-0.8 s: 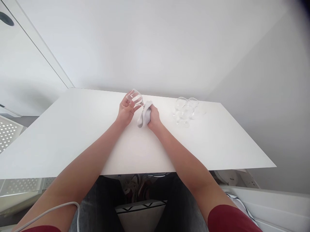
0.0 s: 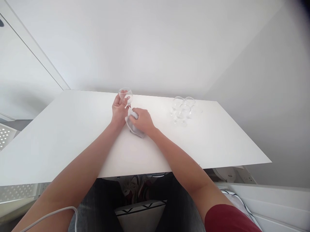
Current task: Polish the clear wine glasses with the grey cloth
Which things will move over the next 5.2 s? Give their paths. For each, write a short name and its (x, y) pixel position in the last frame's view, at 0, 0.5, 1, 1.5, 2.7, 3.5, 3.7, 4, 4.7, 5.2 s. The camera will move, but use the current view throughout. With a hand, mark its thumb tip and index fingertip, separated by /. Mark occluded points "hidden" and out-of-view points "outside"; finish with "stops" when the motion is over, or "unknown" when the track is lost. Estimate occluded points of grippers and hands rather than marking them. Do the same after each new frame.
grey cloth: (134, 124) (135, 131) (135, 135) (135, 138) (147, 120) (148, 119) (149, 118) (150, 117) (148, 126) (148, 126)
clear wine glass: (126, 97) (136, 102) (141, 104) (143, 106) (163, 98) (170, 97) (173, 98) stops
left hand: (128, 97)/(126, 92) (139, 104)/(136, 98) (142, 107)/(140, 99) (144, 110)/(144, 101) (136, 101)/(138, 100) (137, 102)/(141, 105) (137, 101)/(141, 106) (138, 101)/(139, 113) (145, 127)/(131, 125) (145, 129)/(130, 126)
right hand: (133, 116)/(134, 118) (130, 121)/(127, 122) (132, 122)/(129, 124) (133, 126)/(129, 125) (148, 109)/(147, 113) (151, 108)/(150, 110) (153, 107)/(152, 110) (155, 107)/(154, 110) (141, 119)/(145, 120) (141, 121)/(144, 122)

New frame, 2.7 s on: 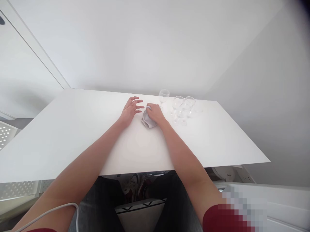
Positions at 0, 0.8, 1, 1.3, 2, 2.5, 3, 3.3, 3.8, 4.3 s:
grey cloth: (148, 119) (149, 118) (150, 117) (151, 117) (149, 125) (149, 125) (147, 149) stops
clear wine glass: (164, 97) (170, 97) (174, 98) stops
left hand: (137, 100)/(139, 99) (139, 101)/(142, 104) (139, 101)/(142, 105) (139, 100)/(140, 112) (146, 126)/(132, 124) (146, 128)/(131, 125) (137, 101)/(137, 107) (161, 121)/(160, 112) (175, 122)/(171, 110) (174, 120)/(172, 110)
right hand: (149, 109)/(148, 112) (152, 107)/(151, 109) (154, 107)/(153, 109) (156, 106)/(155, 109) (142, 118)/(146, 119) (142, 120)/(145, 121) (138, 149)/(141, 144) (136, 151)/(141, 147) (136, 151)/(139, 149) (136, 152)/(136, 153)

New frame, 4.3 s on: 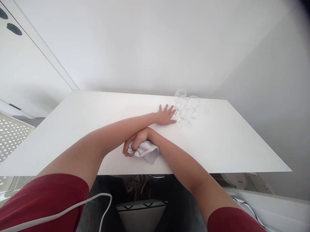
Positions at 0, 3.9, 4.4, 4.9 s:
clear wine glass: (181, 97) (192, 105) (182, 101) (156, 96)
clear wine glass: (194, 104) (200, 113) (186, 109) (158, 104)
left hand: (177, 121)/(175, 110) (189, 123)/(187, 115) (181, 119)/(178, 115) (158, 117)/(156, 114)

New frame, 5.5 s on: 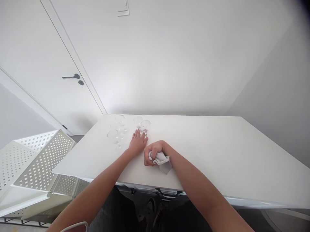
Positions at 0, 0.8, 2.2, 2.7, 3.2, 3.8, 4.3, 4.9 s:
grey cloth: (162, 161) (161, 160) (160, 160) (161, 159) (162, 158) (168, 147) (162, 138) (157, 129)
clear wine glass: (139, 123) (130, 124) (127, 123) stops
clear wine glass: (145, 126) (137, 127) (134, 130) (134, 130) (134, 130) (153, 124) (155, 121) (154, 120)
left hand: (147, 137)/(144, 134) (138, 138)/(137, 136) (137, 141)/(134, 134) (135, 147)/(132, 142) (126, 133)/(131, 134) (147, 118)/(152, 119) (150, 116)/(152, 114) (150, 116)/(153, 115)
right hand: (153, 164)/(156, 163) (152, 161)/(154, 162) (150, 160)/(152, 161) (153, 155)/(154, 157) (152, 155)/(154, 157) (163, 137)/(164, 141) unknown

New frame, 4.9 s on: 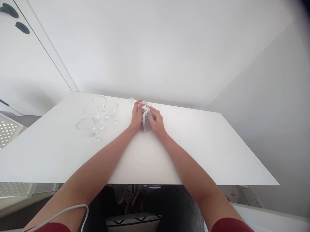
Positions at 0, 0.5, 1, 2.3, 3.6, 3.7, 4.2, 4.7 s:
grey cloth: (147, 119) (151, 117) (147, 121) (150, 119) (150, 121) (156, 119) (152, 122) (162, 114)
clear wine glass: (144, 108) (147, 109) (146, 107) (148, 110) (147, 111) (147, 110) (146, 110) (151, 115)
left hand: (140, 102)/(143, 102) (141, 102)/(143, 102) (141, 102)/(144, 99) (147, 105)/(146, 103) (152, 109)/(150, 106) (153, 111)/(151, 105) (152, 111)/(149, 106) (151, 107)/(152, 112)
right hand: (148, 114)/(147, 109) (151, 114)/(151, 111) (147, 115)/(144, 108) (149, 116)/(148, 105) (151, 118)/(148, 109) (154, 115)/(150, 109) (149, 119)/(147, 109) (170, 106)/(167, 110)

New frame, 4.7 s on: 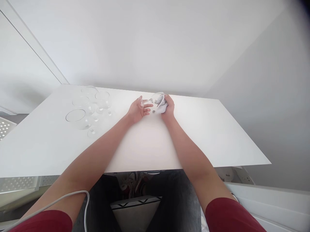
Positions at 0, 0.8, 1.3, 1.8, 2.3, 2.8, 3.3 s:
grey cloth: (158, 103) (153, 103) (146, 111) (152, 100) (154, 98) (153, 102) (161, 104)
clear wine glass: (147, 105) (142, 94) (124, 89) (150, 100) (153, 96) (158, 99) (161, 103)
left hand: (146, 96)/(148, 102) (153, 103)/(146, 98) (137, 93)/(130, 92) (154, 100)/(153, 108) (153, 99)/(153, 108) (151, 113)/(150, 115) (157, 110)/(150, 117)
right hand: (166, 94)/(163, 99) (155, 105)/(153, 94) (147, 105)/(145, 106) (160, 93)/(152, 99) (161, 91)/(153, 100) (150, 102)/(148, 100) (161, 95)/(160, 99)

